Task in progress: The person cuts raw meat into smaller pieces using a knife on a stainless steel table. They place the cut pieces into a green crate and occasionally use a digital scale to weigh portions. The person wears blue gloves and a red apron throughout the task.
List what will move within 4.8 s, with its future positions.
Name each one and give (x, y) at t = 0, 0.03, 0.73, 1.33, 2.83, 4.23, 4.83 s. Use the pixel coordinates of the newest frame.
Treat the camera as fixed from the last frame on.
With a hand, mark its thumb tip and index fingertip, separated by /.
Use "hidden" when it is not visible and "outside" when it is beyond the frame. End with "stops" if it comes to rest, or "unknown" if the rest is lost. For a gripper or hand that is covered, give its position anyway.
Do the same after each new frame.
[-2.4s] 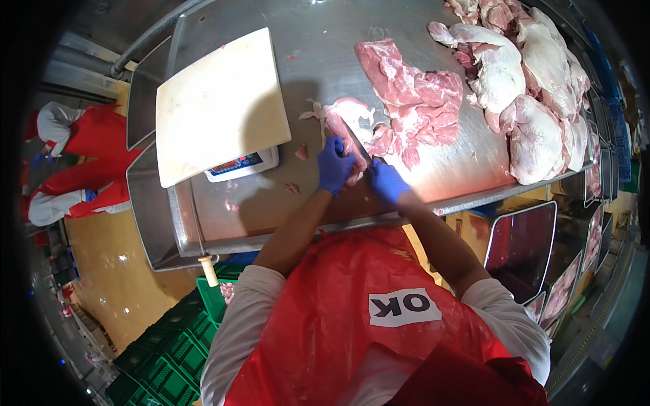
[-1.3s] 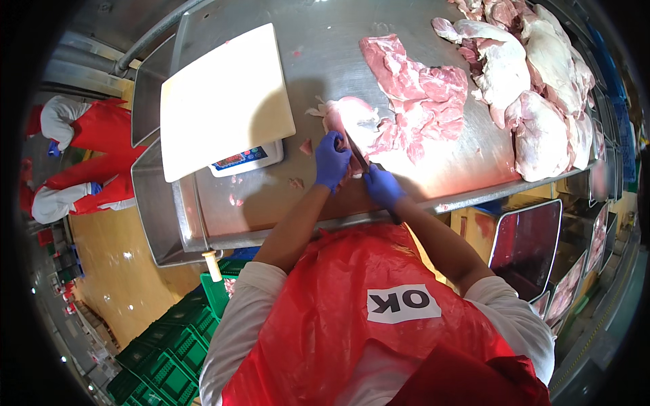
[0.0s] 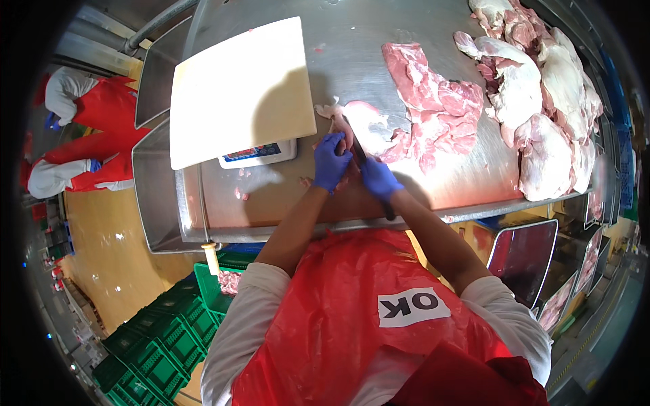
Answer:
black-handled knife: (361, 154) (362, 158) (363, 164) (356, 178) (369, 182) (333, 170) (377, 184)
fatty piece of meat with skin: (361, 124) (359, 126) (349, 140) (348, 146) (365, 148) (356, 145) (353, 152)
left hand: (350, 152)/(343, 137) (348, 151)/(341, 137) (332, 137)/(327, 139) (329, 140)/(323, 140) (345, 145)/(340, 143) (331, 183)/(321, 178) (319, 175)/(307, 172)
right hand: (361, 165)/(362, 161) (364, 171)/(365, 168) (367, 180)/(372, 180) (357, 190)/(362, 186) (373, 188)/(378, 194) (347, 185)/(349, 180) (387, 200)/(390, 199)

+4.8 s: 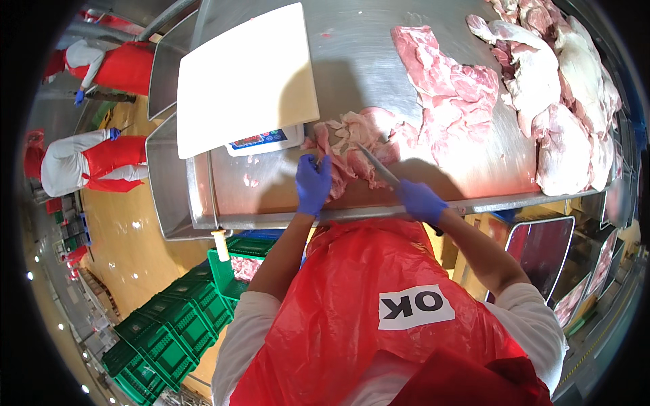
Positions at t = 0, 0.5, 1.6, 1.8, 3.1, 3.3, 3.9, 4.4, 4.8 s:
black-handled knife: (388, 176) (378, 156) (395, 191) (381, 168) (362, 178) (357, 175) (329, 190) (318, 182) (324, 201)
fatty piece of meat with skin: (364, 142) (365, 138) (363, 141) (367, 134) (361, 143) (351, 140) (346, 146) (335, 150) (338, 154)
strip of lean pink meat: hidden hidden (323, 157) (331, 151) (317, 190) (295, 178) (289, 191) (279, 181) (281, 185)
left hand: (328, 166)/(317, 162) (332, 168)/(321, 170) (315, 160)/(309, 159) (331, 155)/(325, 154) (299, 189)/(299, 190) (275, 190)/(276, 191) (269, 184)/(270, 188) (254, 152)/(258, 160) (270, 151)/(269, 153)
right hand: (398, 193)/(402, 191) (387, 172)/(391, 171) (411, 204)/(413, 197) (394, 183)/(398, 181) (377, 181)/(378, 179) (371, 178)/(371, 174) (338, 196)/(339, 193) (323, 187)/(334, 191) (307, 188)/(314, 198)

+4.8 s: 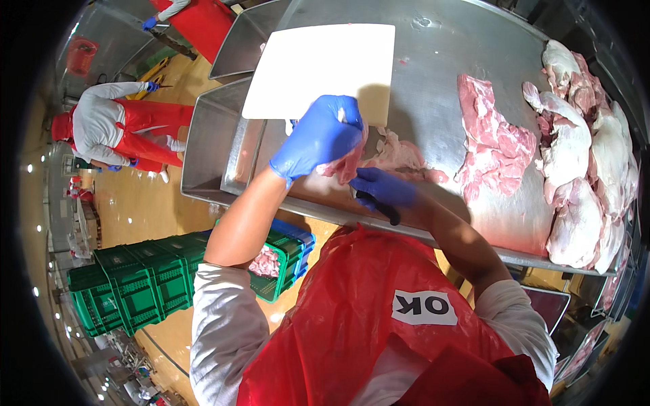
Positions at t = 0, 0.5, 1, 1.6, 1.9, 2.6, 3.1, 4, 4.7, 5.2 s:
black-handled knife: (366, 198) (362, 189) (364, 177) (355, 170) (434, 177) (427, 156) (423, 146) (433, 178) (418, 214) (429, 209)
fatty piece of meat with skin: (398, 157) (391, 158) (371, 157) (346, 172) (346, 172) (390, 167) (432, 131) (438, 137) stops
strip of lean pink meat: (347, 162) (354, 153) (349, 133) (296, 100) (317, 124) (362, 173) (377, 190) (379, 198) (385, 187) (383, 181)
left hand: (349, 131)/(349, 132) (356, 109)/(357, 108) (328, 91)/(323, 89) (233, 73)/(226, 78) (284, 110)/(280, 120) (348, 162)/(349, 159) (361, 213)/(371, 208) (387, 173)/(387, 172) (403, 160)/(395, 156) (427, 153)/(422, 147)
right hand: (356, 181)/(357, 193) (361, 183)/(369, 200) (371, 180)/(378, 195) (368, 182)/(367, 193) (439, 169)/(436, 170) (380, 174)/(372, 175) (424, 162)/(421, 161) (435, 192)/(434, 199) (416, 208)/(416, 218) (433, 211)/(432, 216)

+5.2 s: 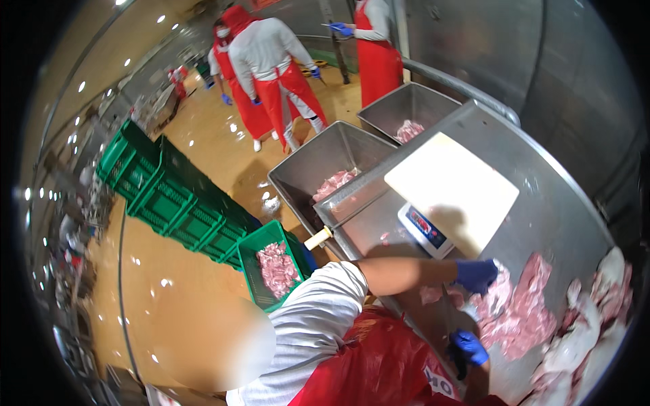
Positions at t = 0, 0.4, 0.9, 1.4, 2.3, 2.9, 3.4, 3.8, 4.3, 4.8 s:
black-handled knife: (452, 335) (480, 320) (476, 324) (476, 321) (491, 307) (505, 340) (470, 387) (486, 364) (486, 355) (488, 356)
fatty piece of meat with skin: (494, 294) (494, 294) (494, 294) (494, 294) (494, 294) (494, 294) (495, 286) (496, 296) (464, 295) (491, 276)
strip of lean pink meat: (432, 294) (432, 294) (432, 294) (451, 294) (310, 273) hidden hidden hidden hidden hidden
ragged meat scrap: hidden (461, 277) (422, 271) (411, 262) stops
left hand: (481, 294)/(480, 288) (457, 267)/(461, 270) (419, 272)/(424, 270) (434, 297)/(437, 291) (309, 266)/(315, 261) (446, 298)/(453, 292) (484, 289)/(486, 289) (511, 288)/(506, 290) (457, 316)/(467, 306) (482, 300)/(492, 297)
right hand: (454, 338)/(450, 341) (476, 331)/(473, 334) (474, 330)/(468, 335) (474, 328)/(468, 332) (489, 317)/(484, 323) (495, 344)/(490, 345) (464, 389)/(455, 389) (481, 368)/(473, 369) (481, 359)/(476, 355) (484, 361)/(476, 361)

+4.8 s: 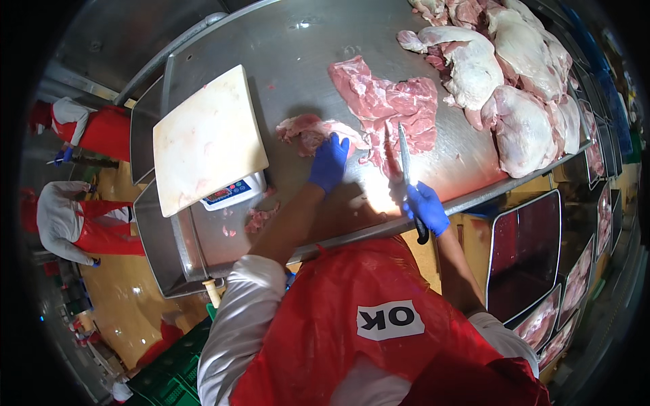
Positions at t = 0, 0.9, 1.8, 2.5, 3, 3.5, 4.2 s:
black-handled knife: (407, 178) (380, 183) (342, 185) (348, 186) (352, 177) (357, 186) (356, 182)
fatty piece of meat with skin: (320, 133) (330, 163) (333, 162) (332, 161) (337, 158) stops
left hand: (341, 155)/(344, 141) (305, 187)/(297, 182) (316, 194)/(310, 192) (319, 188)/(314, 185) (320, 188)/(314, 187) (322, 184)/(315, 177) (322, 180)/(318, 172)
right hand: (409, 186)/(405, 193) (382, 195)/(381, 202) (353, 196)/(353, 194) (365, 194)/(366, 192) (363, 186)/(363, 179) (374, 202)/(375, 199) (366, 191)/(368, 191)

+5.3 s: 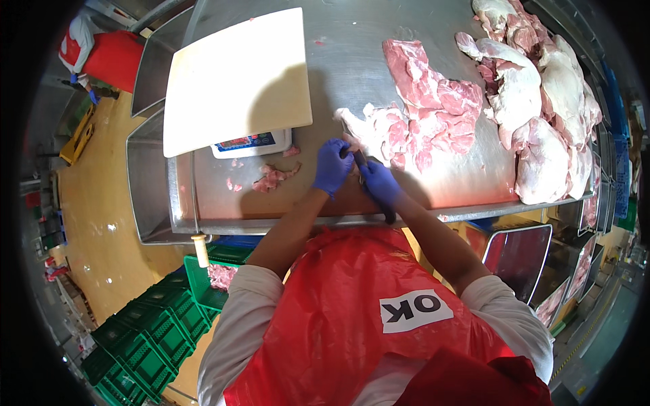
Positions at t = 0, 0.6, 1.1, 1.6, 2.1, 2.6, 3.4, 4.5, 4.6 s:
black-handled knife: (362, 162) (394, 178) (352, 163) (368, 187) (341, 164) (415, 163) (451, 170) (369, 171) (380, 173)
fatty piece of meat with skin: (376, 132) (375, 135) (370, 135) (371, 138) (369, 135) (368, 138) (363, 134) (368, 144) (368, 144)
small pink meat chunk: hidden hidden hidden (338, 159) (329, 159) (222, 273) hidden hidden hidden
left hand: (353, 152)/(347, 147) (336, 136)/(328, 132) (330, 153)/(328, 150) (330, 148)/(329, 152) (321, 153)/(321, 157) (214, 278)/(213, 266) (397, 145)/(396, 127) (346, 185)/(348, 173) (345, 183)/(346, 172)
right hand: (363, 167)/(364, 177) (401, 193)/(403, 197) (358, 176)/(361, 174) (382, 205)/(383, 201) (353, 178)/(355, 174) (417, 177)/(420, 179) (446, 182)/(444, 186) (383, 177)/(383, 173) (394, 179)/(392, 174)

